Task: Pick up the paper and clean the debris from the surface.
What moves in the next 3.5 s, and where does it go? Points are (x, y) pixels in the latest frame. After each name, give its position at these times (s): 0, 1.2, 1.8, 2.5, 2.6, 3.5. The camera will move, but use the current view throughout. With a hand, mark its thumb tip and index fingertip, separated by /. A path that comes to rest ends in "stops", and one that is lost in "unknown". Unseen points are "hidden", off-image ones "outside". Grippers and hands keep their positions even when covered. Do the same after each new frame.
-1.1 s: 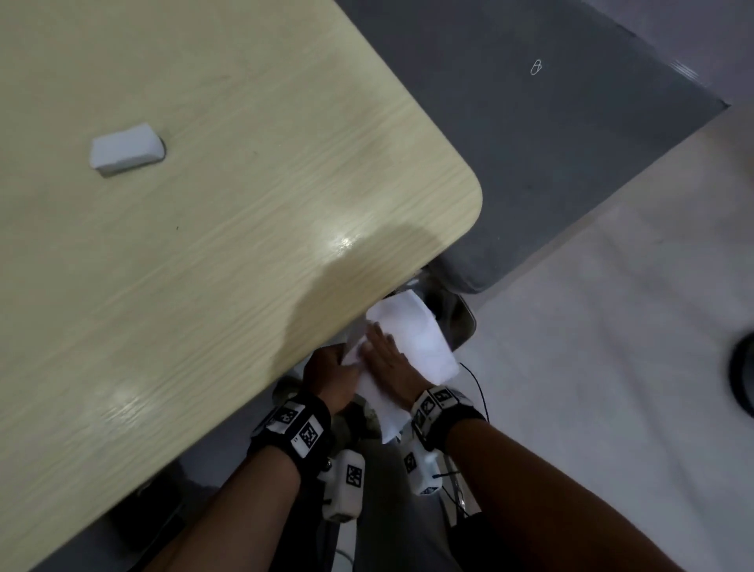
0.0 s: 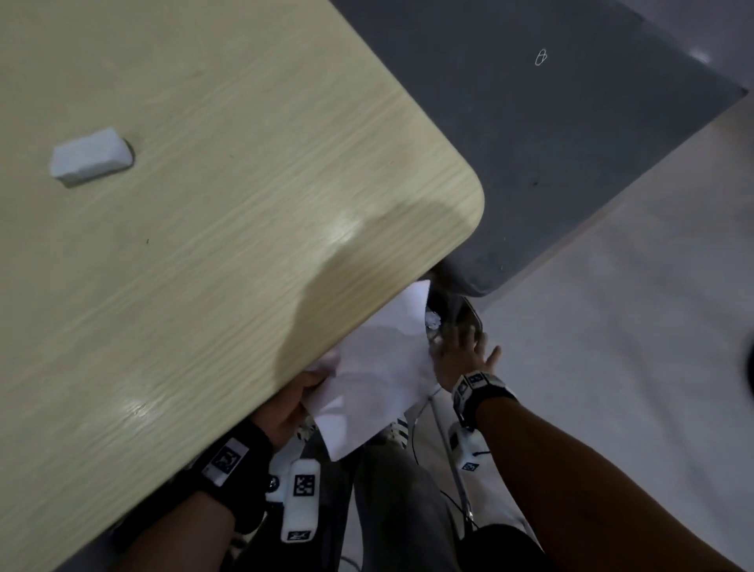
white sheet of paper: (375, 368) (411, 383) (515, 409) hidden hidden outside
left hand: (324, 374)/(328, 366) (297, 394)/(312, 394) (449, 345)/(422, 316) unknown
right hand: (435, 342)/(455, 328) (452, 397)/(455, 404) (568, 444)/(557, 423) unknown

